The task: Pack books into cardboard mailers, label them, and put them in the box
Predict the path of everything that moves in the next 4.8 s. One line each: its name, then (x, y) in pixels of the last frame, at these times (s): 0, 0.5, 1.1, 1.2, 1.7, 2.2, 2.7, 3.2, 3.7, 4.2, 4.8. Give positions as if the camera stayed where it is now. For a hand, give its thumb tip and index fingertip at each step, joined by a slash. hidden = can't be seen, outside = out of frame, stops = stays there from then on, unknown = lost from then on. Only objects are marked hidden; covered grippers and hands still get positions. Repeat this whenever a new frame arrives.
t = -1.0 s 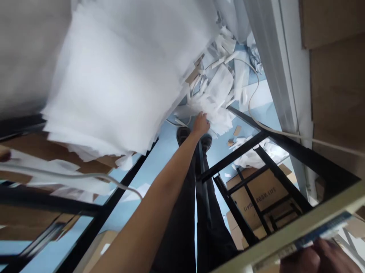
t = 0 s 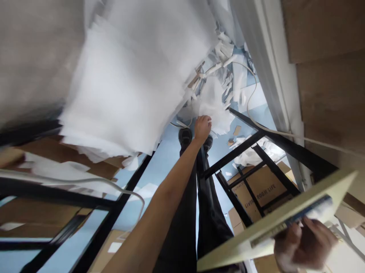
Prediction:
white foam wrapping sheet: (211, 102) (217, 137) (314, 246) (289, 245) (274, 202) (272, 199) (308, 245) (291, 223) (288, 217) (290, 224) (285, 214)
left hand: (209, 123)/(212, 119) (200, 158)/(193, 164) outside outside (289, 248)/(289, 237) (289, 235)/(277, 239) outside (284, 232)/(288, 221) (299, 217)/(296, 212) (288, 232)/(287, 223) (279, 236)/(272, 231)
right hand: (293, 229)/(308, 223) (297, 218)/(296, 203) outside outside outside/(304, 242) (300, 236)/(295, 227) outside/(326, 272) (329, 265)/(319, 254) (303, 247)/(299, 247) (309, 258)/(310, 249) (280, 241)/(276, 233)

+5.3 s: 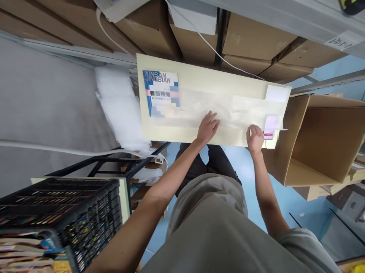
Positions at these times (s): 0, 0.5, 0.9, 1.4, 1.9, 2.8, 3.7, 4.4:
blue and white paperback book: (163, 94) (163, 94) (163, 94) (164, 93) (141, 90) (186, 111) stops
white foam wrapping sheet: (222, 111) (215, 110) (219, 114) stops
left hand: (219, 123)/(220, 124) (208, 124)/(212, 122) (149, 109)/(144, 103) (146, 98)/(147, 104) (116, 101)/(129, 111) (163, 112)/(157, 109) (157, 112)/(157, 107) (164, 115)/(160, 107)
right hand: (249, 130)/(246, 129) (221, 124)/(221, 120) (178, 113)/(178, 111) (177, 115)/(178, 113) (169, 101)/(172, 102) (195, 111)/(199, 115) (197, 115)/(198, 105) (198, 113)/(201, 104)

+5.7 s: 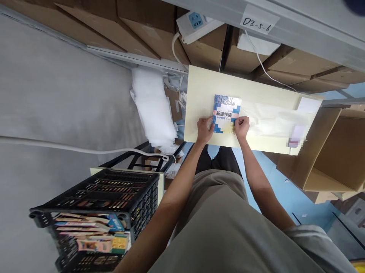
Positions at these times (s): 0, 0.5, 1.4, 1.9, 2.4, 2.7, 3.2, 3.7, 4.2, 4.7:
blue and white paperback book: (227, 114) (225, 114) (225, 113) (227, 111) (258, 115) (251, 117) (249, 117) (209, 116) (205, 116) (230, 109)
white foam wrapping sheet: (257, 120) (256, 120) (255, 119) (260, 119) (269, 120) (264, 120) (262, 122) (227, 117) (223, 115) (240, 113)
left hand: (214, 123)/(213, 118) (197, 117)/(195, 118) (214, 122)/(210, 117) (226, 126)/(224, 114) (252, 129)/(254, 118) (251, 129)/(251, 122) (240, 118)/(239, 120) (202, 120)/(199, 123) (200, 121)/(197, 120) (236, 123)/(235, 117)
right hand: (238, 120)/(239, 121) (238, 120)/(239, 121) (227, 122)/(225, 115) (232, 122)/(228, 116) (260, 119)/(253, 118) (256, 123)/(257, 120) (254, 126)/(255, 122) (221, 123)/(220, 117) (219, 125)/(218, 114) (241, 117)/(236, 112)

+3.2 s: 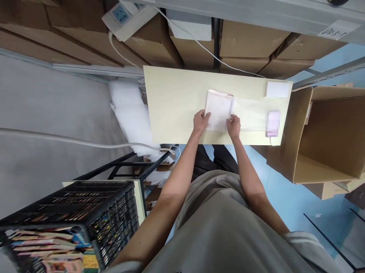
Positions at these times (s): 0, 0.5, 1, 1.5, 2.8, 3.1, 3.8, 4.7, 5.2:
blue and white paperback book: (219, 111) (175, 116) (172, 116) (192, 104) (216, 103) (217, 110) (213, 110) (160, 93) (162, 93)
white foam wrapping sheet: (234, 114) (192, 113) (189, 112) (203, 107) (212, 104) (217, 110) (213, 110) (159, 93) (162, 93)
left hand: (209, 113)/(208, 115) (167, 120)/(164, 124) (166, 122)/(164, 121) (200, 117)/(198, 112) (218, 117)/(214, 114) (220, 117)/(218, 112) unknown
right hand: (227, 120)/(228, 115) (191, 122)/(189, 115) (188, 123)/(187, 113) (204, 110)/(203, 107) (222, 114)/(219, 111) (230, 114)/(229, 113) (222, 116)/(224, 116) (172, 101)/(175, 99) (130, 138)/(139, 133)

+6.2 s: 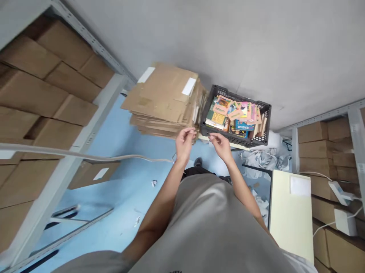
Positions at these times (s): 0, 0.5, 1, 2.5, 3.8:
brown cardboard mailer with white labels: (163, 93) (163, 93) (162, 92) (235, 112) (303, 230)
left hand: (194, 129)/(194, 130) (166, 119)/(167, 124) (165, 119)/(166, 124) (205, 119)/(207, 121) (314, 210)/(309, 202)
right hand: (210, 137)/(208, 136) (175, 118)/(178, 123) (173, 118)/(175, 122) (236, 148)/(238, 150) (298, 257)/(297, 257)

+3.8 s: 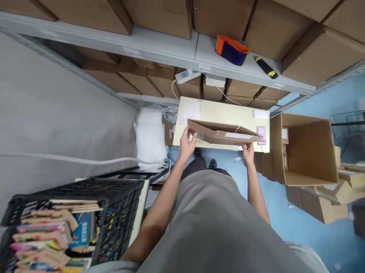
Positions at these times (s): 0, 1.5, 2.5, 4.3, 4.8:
brown cardboard mailer with white labels: (224, 133) (224, 119) (227, 117) (225, 121) (226, 114)
left hand: (198, 132)/(194, 127) (210, 125)/(209, 112) (214, 113)/(215, 110) (211, 113)/(209, 109) (213, 105)/(210, 103)
right hand: (243, 144)/(244, 139) (242, 121)/(241, 119) (242, 121)/(242, 115) (243, 118)/(242, 118) unknown

